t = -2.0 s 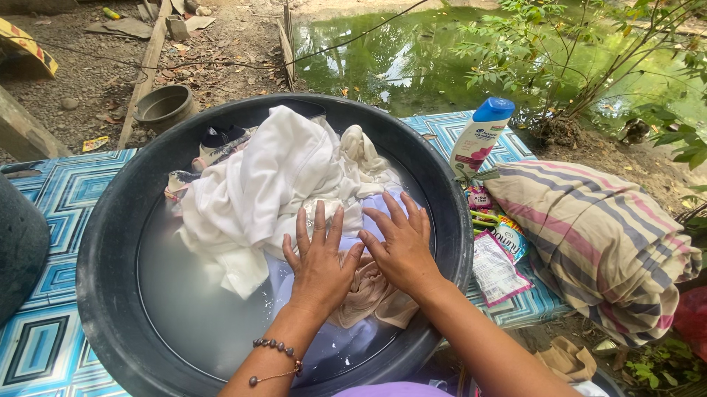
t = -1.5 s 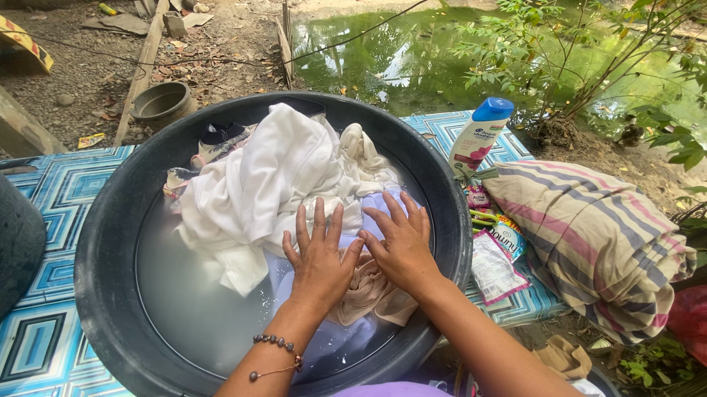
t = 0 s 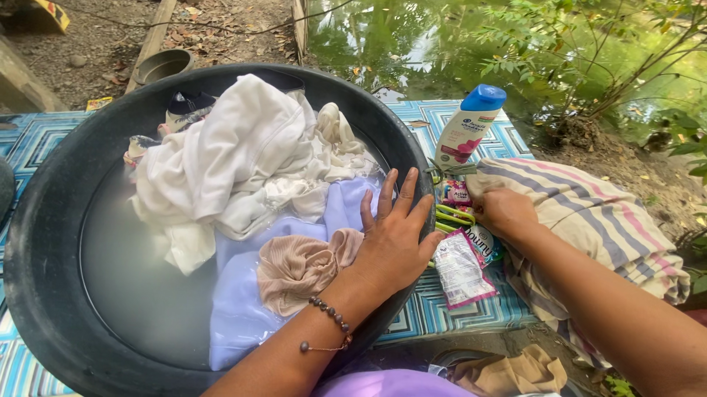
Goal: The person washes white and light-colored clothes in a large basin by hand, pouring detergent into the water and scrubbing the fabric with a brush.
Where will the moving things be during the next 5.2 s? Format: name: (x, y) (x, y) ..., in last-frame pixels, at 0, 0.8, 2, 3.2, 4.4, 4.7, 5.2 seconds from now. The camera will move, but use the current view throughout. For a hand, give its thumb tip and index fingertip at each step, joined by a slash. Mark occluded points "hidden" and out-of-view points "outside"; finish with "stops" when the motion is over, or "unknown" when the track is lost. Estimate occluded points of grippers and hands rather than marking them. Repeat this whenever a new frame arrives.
pink Surf detergent sachet: (457, 193) (471, 178) (251, 144) (171, 110) (105, 193) (141, 178) (165, 163)
left hand: (440, 237)/(428, 199) (437, 210)/(421, 184) (180, 204)/(180, 199) (59, 251)/(70, 249) (104, 254)/(47, 186) (157, 206)/(149, 189) (176, 192)/(164, 181)
right hand: (475, 216)/(479, 212) (487, 185)/(494, 185) (296, 133)/(297, 120) (222, 87)/(225, 84) (139, 166)/(131, 154) (146, 176)/(141, 155) (161, 161)/(171, 146)

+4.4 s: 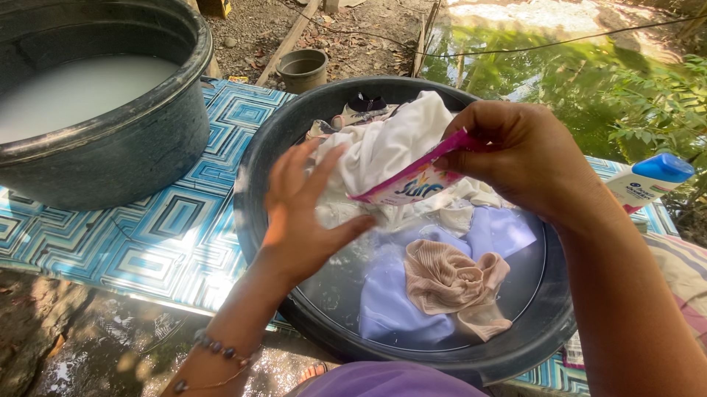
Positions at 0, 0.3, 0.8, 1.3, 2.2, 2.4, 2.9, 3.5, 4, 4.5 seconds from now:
pink Surf detergent sachet: (418, 176) (433, 172) (449, 166) (446, 161) (463, 171) (474, 182) (694, 241) (607, 246) stops
lavender shirt: (403, 270) (403, 270) (403, 270) (403, 270) (403, 270) (403, 270) (403, 270) (403, 270) (463, 253) (448, 292)
beige ribbed cloth: (455, 283) (455, 283) (455, 283) (455, 283) (455, 283) (455, 283) (455, 283) (457, 295) (455, 280) (452, 264)
large white garment: (387, 149) (387, 149) (387, 149) (387, 149) (387, 149) (387, 149) (387, 149) (387, 149) (387, 149) (400, 158)
left hand: (370, 224)/(342, 156) (422, 194)/(413, 178) (437, 187)/(428, 175) (440, 190)/(435, 174) (427, 195)/(427, 178) (448, 198)/(441, 177) (539, 242)/(529, 208) (400, 257)/(385, 211) (332, 251)/(327, 255) (396, 217)/(384, 214)
right hand: (445, 160)/(443, 149) (457, 171)/(455, 152) (473, 162)/(479, 150) (490, 161)/(492, 133) (533, 166)/(527, 158) (545, 193)/(542, 183) (704, 277)/(702, 278) (419, 283)/(418, 231) (384, 264)/(381, 240) (417, 222)/(409, 222)

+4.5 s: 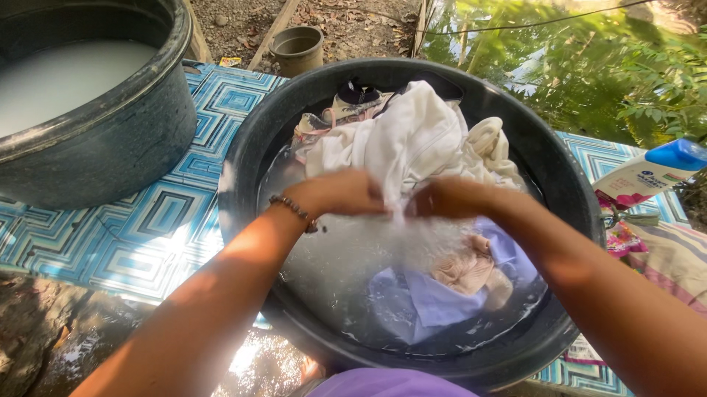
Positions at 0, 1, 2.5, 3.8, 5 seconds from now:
lavender shirt: (447, 289) (447, 289) (447, 289) (447, 289) (415, 278)
beige ribbed cloth: (470, 268) (470, 268) (470, 268) (470, 268) (452, 260)
large white garment: (392, 149) (392, 155) (391, 165) (382, 146) (389, 144)
left hand: (390, 214)/(377, 209) (367, 217)/(354, 201) (412, 143)/(403, 113) (382, 142)/(385, 105) (388, 251)/(390, 228)
right hand: (413, 216)/(403, 216) (394, 197)/(392, 183) (415, 124)/(415, 114) (392, 158)/(401, 109) (432, 232)/(430, 211)

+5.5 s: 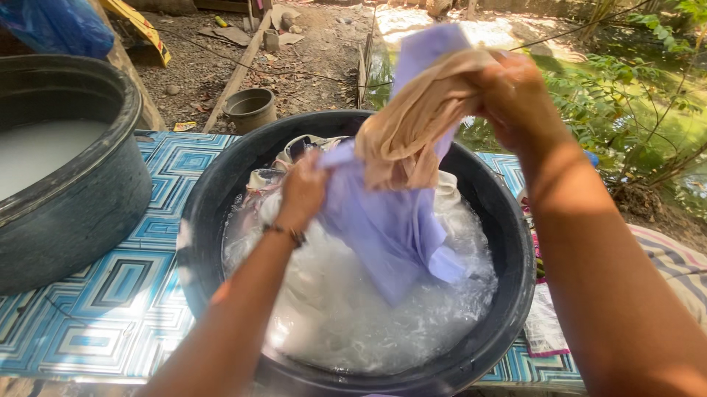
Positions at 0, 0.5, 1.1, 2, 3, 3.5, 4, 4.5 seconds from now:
green scrub brush: hidden hidden hidden hidden (600, 193) (553, 181) (603, 257) (607, 116)
lavender shirt: (387, 204) (371, 219) (402, 225) (402, 225) (388, 236) (398, 233) stops
beige ribbed cloth: (414, 121) (427, 249) (442, 254) (463, 260) stops
left hand: (326, 166)/(330, 153) (357, 236)/(351, 210) (333, 277)/(333, 271) (563, 273)/(548, 255) (489, 228)/(479, 214) (427, 246)/(430, 259) (551, 235)/(559, 246) (543, 142)/(546, 147)
right hand: (464, 66)/(445, 72) (399, 264)/(400, 225) (422, 285)/(411, 253) (593, 298)/(589, 297) (617, 195)/(624, 189) (561, 194)/(543, 191) (612, 260)/(592, 255) (644, 129)/(638, 105)

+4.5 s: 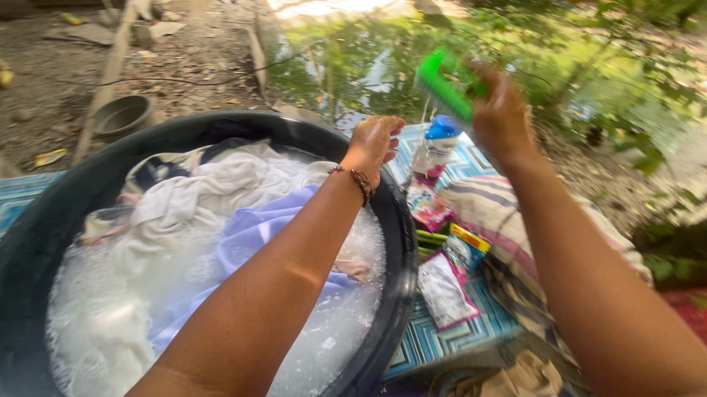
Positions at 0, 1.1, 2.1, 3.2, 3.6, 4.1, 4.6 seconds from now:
green scrub brush: (451, 86) (421, 109) (390, 61) (388, 107) (378, 110) (304, 155) (269, 282)
lavender shirt: (260, 243) (260, 243) (260, 243) (260, 243) (260, 243) (260, 243) (185, 348)
left hand: (397, 122)/(404, 126) (345, 196)/(358, 203) (312, 119)/(323, 128) (363, 87)/(371, 94) (301, 116)/(309, 119) (251, 179)/(249, 182) (231, 309)/(225, 278)
right hand: (484, 94)/(475, 71) (433, 108)/(412, 109) (389, 85)/(395, 57) (394, 102)/(396, 92) (390, 123)/(388, 93) (318, 151)/(316, 156) (290, 292)/(293, 295)

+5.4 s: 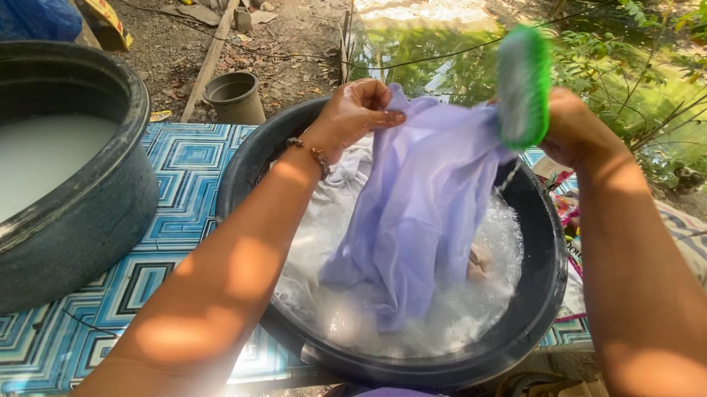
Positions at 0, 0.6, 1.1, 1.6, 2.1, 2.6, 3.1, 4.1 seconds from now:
green scrub brush: (523, 88) (445, 175) (528, 109) (514, 108) (420, 141) (407, 210) (471, 187) (529, 72)
lavender shirt: (420, 204) (410, 241) (439, 231) (403, 190) (378, 218) (386, 251) (386, 243) (433, 235)
left hand: (401, 121)/(391, 113) (398, 162)/(387, 152) (425, 203)/(413, 219) (365, 107)/(348, 103) (359, 160)/(353, 141) (359, 227)/(363, 206) (367, 234)/(352, 202) (381, 198)/(377, 217)
right hand: (504, 109)/(495, 122) (427, 181)/(408, 178) (496, 115)/(477, 115) (487, 105)/(466, 101) (425, 140)/(426, 143) (420, 213)/(410, 197) (473, 182)/(464, 185) (522, 67)/(504, 70)

